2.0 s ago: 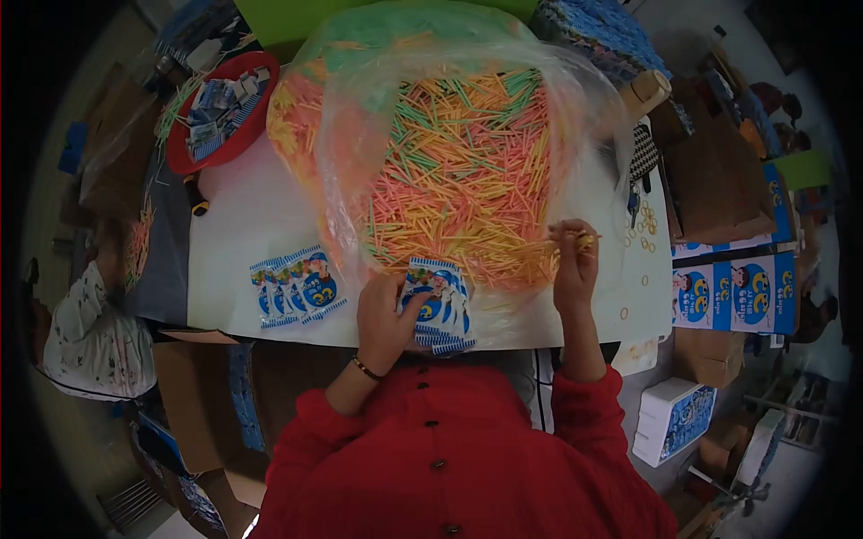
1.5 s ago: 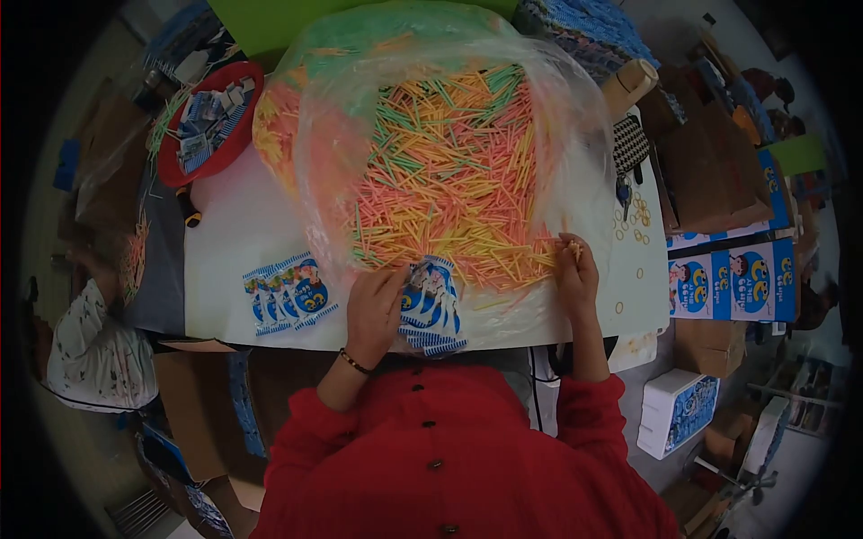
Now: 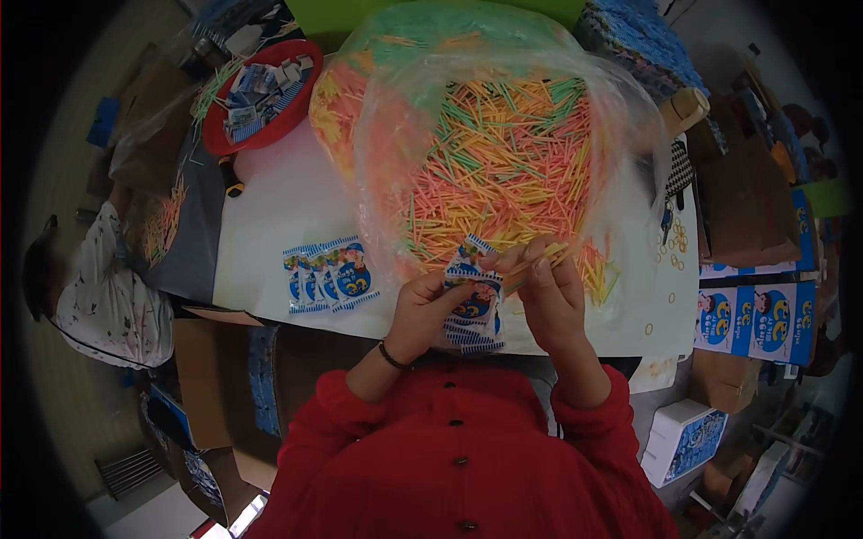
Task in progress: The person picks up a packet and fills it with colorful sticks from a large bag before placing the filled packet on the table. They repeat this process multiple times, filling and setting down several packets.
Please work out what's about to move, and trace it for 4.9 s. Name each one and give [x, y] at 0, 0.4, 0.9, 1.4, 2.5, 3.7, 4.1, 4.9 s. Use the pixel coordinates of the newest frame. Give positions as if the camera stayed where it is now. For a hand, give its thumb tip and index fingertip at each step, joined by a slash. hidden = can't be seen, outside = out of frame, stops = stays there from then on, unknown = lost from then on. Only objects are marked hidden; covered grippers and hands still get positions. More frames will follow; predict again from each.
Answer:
blue and white packet: [471, 296] [449, 303] [456, 300] [454, 299] [332, 269] stops
blue and white packet: [475, 253] [475, 253] [475, 253] [475, 253] [472, 272] [474, 281] [466, 287] [483, 249]
bunch of colorful sticks: [534, 259] [532, 284] [502, 284] [482, 291] hidden hidden hidden hidden
bunch of colorful sticks: hidden hidden hidden hidden hidden [535, 269] [505, 277] [498, 240]
left hand: [465, 289]/[477, 283] [448, 294]/[454, 289] [457, 311]/[463, 299] [459, 295]/[473, 268] [473, 284]/[452, 258] [471, 293]/[480, 285] [466, 294]/[477, 270] [480, 251]/[491, 224]
right hand: [542, 260]/[527, 256] [542, 277]/[526, 275] [501, 285]/[488, 282] [497, 290]/[473, 242] [546, 270]/[543, 259] [548, 261]/[532, 257] [495, 279]/[484, 288] [496, 258]/[504, 215]

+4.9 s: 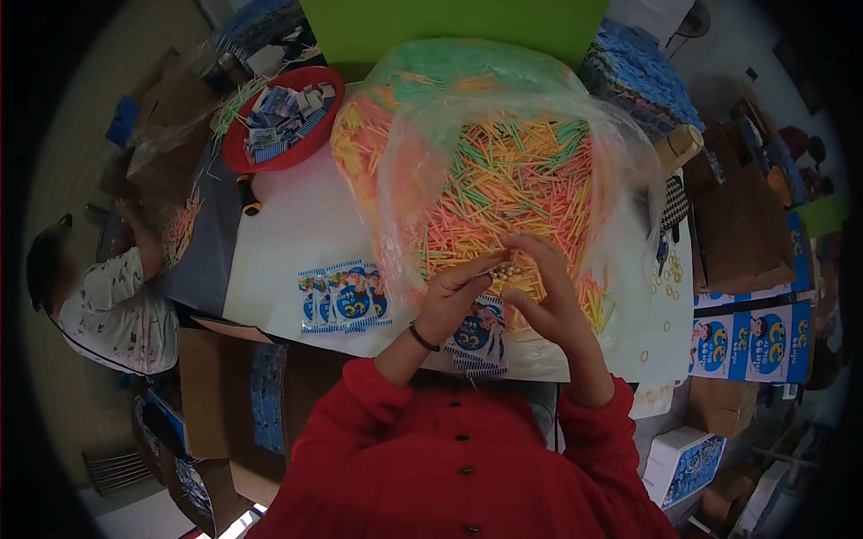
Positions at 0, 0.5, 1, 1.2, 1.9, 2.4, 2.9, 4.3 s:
blue and white packet: [491, 280] [387, 312] [353, 297] stops
blue and white packet: [472, 327] [472, 327] [483, 324] [479, 324] [464, 309] [451, 286] [454, 298] [483, 312]
bunch of colorful sticks: hidden hidden hidden hidden [544, 288] [552, 273] [566, 271] [533, 282]
left hand: [488, 282]/[500, 257] [395, 306]/[377, 272] [482, 328]/[456, 314] [485, 327]/[457, 308] [464, 302]/[460, 295] [447, 276]/[455, 269] [453, 286]/[462, 280] [487, 308]/[495, 295]
right hand: [504, 288]/[513, 249] [563, 301]/[563, 293] [534, 314]/[543, 293] [515, 304]/[525, 284] [527, 301]/[527, 283] [548, 278]/[546, 268] [572, 269]/[566, 252] [530, 279]/[521, 275]

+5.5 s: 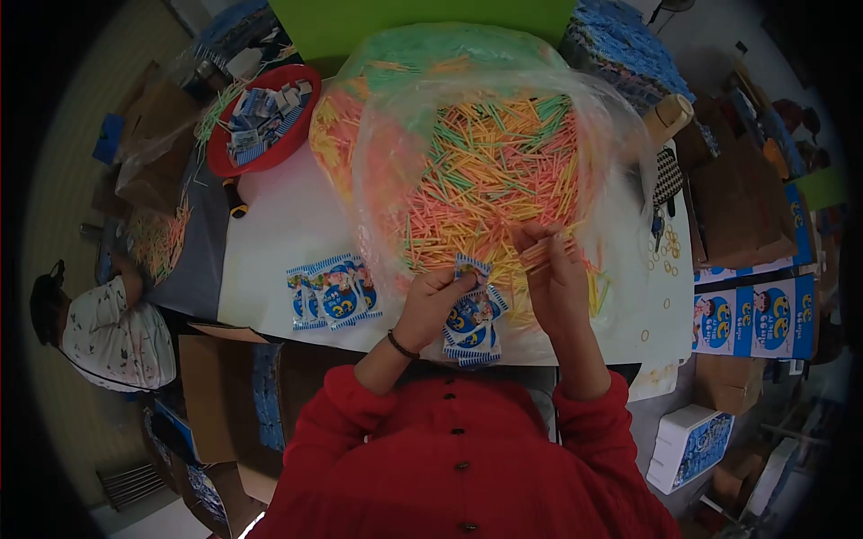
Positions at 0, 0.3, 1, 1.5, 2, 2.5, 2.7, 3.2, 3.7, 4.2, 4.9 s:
blue and white packet: [471, 283] [476, 291] [477, 271] [322, 298] [339, 290] stops
blue and white packet: hidden hidden [469, 317] [469, 317] [469, 317] [468, 301] [469, 298] [465, 276] [441, 262] [444, 259] [470, 274]
bunch of colorful sticks: [545, 251] [520, 261] hidden hidden hidden hidden hidden hidden hidden hidden hidden
bunch of colorful sticks: hidden hidden hidden hidden [587, 271] [606, 281] [599, 281] [624, 262] [640, 270] [587, 290] [616, 268]
left hand: [467, 276]/[478, 274] [479, 297]/[487, 285] [482, 279]/[488, 257] [328, 289]/[310, 264] [398, 301]/[383, 285] [465, 308]/[449, 288] [461, 297]/[452, 283] [444, 270]/[450, 245] [433, 259]/[436, 236] [437, 268]/[440, 243] [459, 265]/[471, 257]
right hand: [560, 234]/[549, 228] [522, 257]/[511, 259] [607, 240]/[596, 218] [569, 290]/[594, 284] [585, 282]/[591, 280] [598, 281]/[598, 269] [598, 280]/[597, 269] [615, 263]/[607, 263] [632, 264]/[623, 261] [583, 298]/[585, 284] [626, 254]/[617, 249]

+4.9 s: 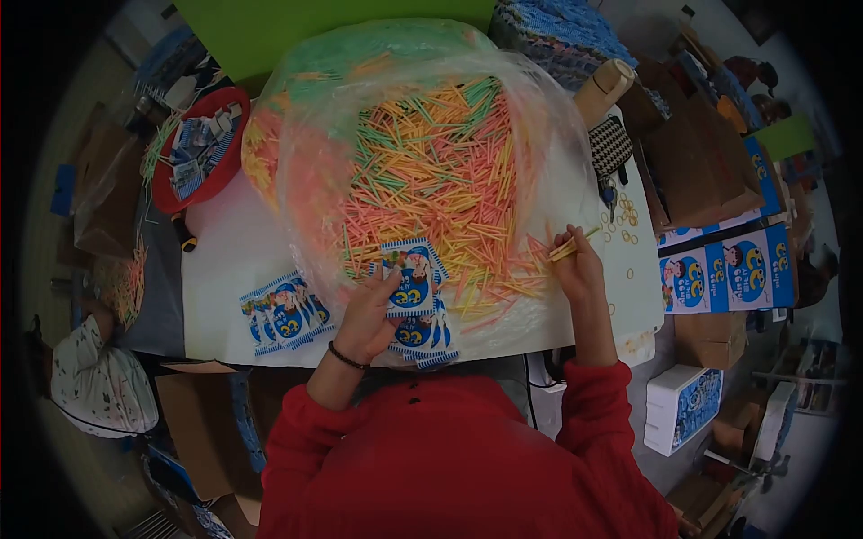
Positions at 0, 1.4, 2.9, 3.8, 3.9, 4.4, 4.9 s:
blue and white packet: [407, 276] [419, 292] [288, 306] stops
blue and white packet: hidden [380, 285] [380, 285] [378, 264] [379, 262] [369, 257] [375, 275]
bunch of colorful sticks: [569, 245] [447, 268] hidden hidden hidden hidden hidden
bunch of colorful sticks: hidden hidden hidden [435, 161] [432, 165] [467, 131] [447, 178]
left hand: [396, 269]/[410, 258] [430, 296]/[440, 276] [271, 286]/[252, 264] [388, 271]/[381, 263] [386, 268]/[380, 257] [367, 257]/[375, 244] [373, 275]/[383, 263]
right hand: [577, 229]/[568, 226] [434, 279]/[419, 277] [427, 213]/[426, 203] [424, 174]/[422, 159] [423, 177]/[421, 162] [458, 141]/[462, 145] [448, 186]/[448, 177]

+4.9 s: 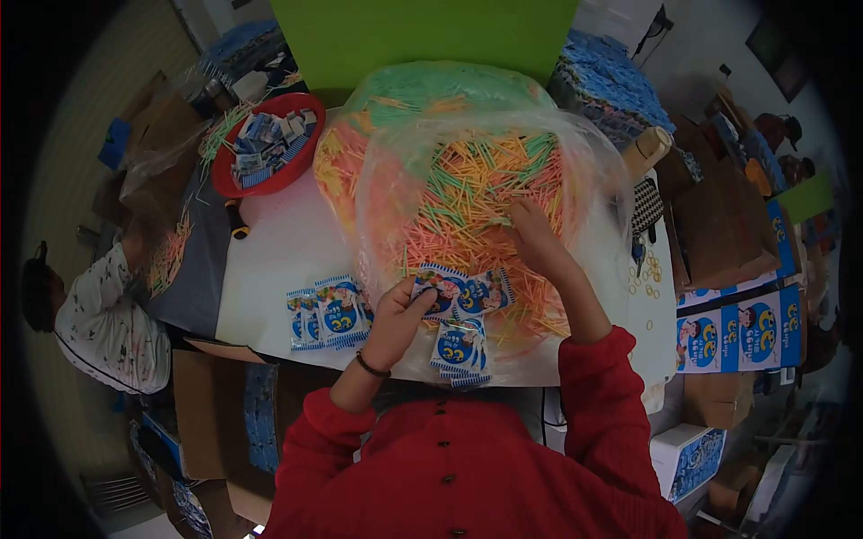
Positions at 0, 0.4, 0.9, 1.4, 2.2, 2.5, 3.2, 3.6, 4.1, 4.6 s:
blue and white packet: [437, 292] [429, 290] [449, 296] [468, 315] [472, 310] [473, 290] [468, 310] [479, 317] [463, 321] [464, 320]
bunch of colorful sticks: [506, 218] [587, 255] [577, 287] [558, 283] [478, 300] hidden hidden hidden hidden hidden
small bunch of colorful sticks: hidden hidden hidden hidden hidden hidden [571, 298] [550, 299] [512, 300] [492, 309]
left hand: [433, 292]/[443, 283] [425, 290]/[432, 278] [435, 287]/[446, 281] [466, 317]/[474, 311] [465, 317]/[476, 304] [459, 307]/[467, 281] [467, 330]/[466, 306] [479, 333]/[478, 311] [469, 332]/[470, 314] [465, 333]/[464, 311]
right hand: [505, 226]/[506, 218] [580, 255]/[576, 250] [579, 291]/[576, 283] [567, 281]/[558, 276] [477, 314]/[476, 271] [490, 294]/[494, 278] [572, 310]/[575, 303] [542, 309]/[565, 278] [507, 305]/[521, 284] [498, 313]/[508, 302]

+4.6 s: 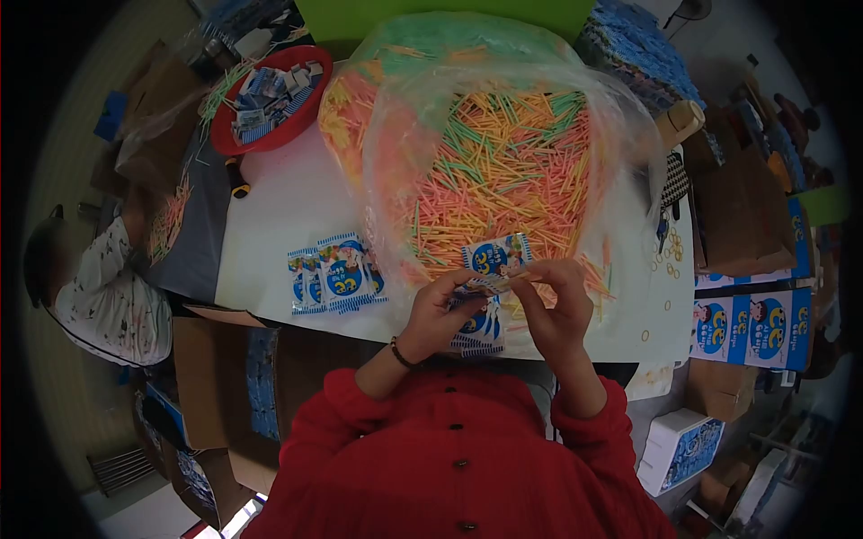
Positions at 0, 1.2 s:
blue and white packet: [481, 287] [345, 282]
left hand: [480, 301]/[480, 276] [336, 271]/[281, 258]
right hand: [520, 282]/[533, 270] [352, 301]/[354, 280]

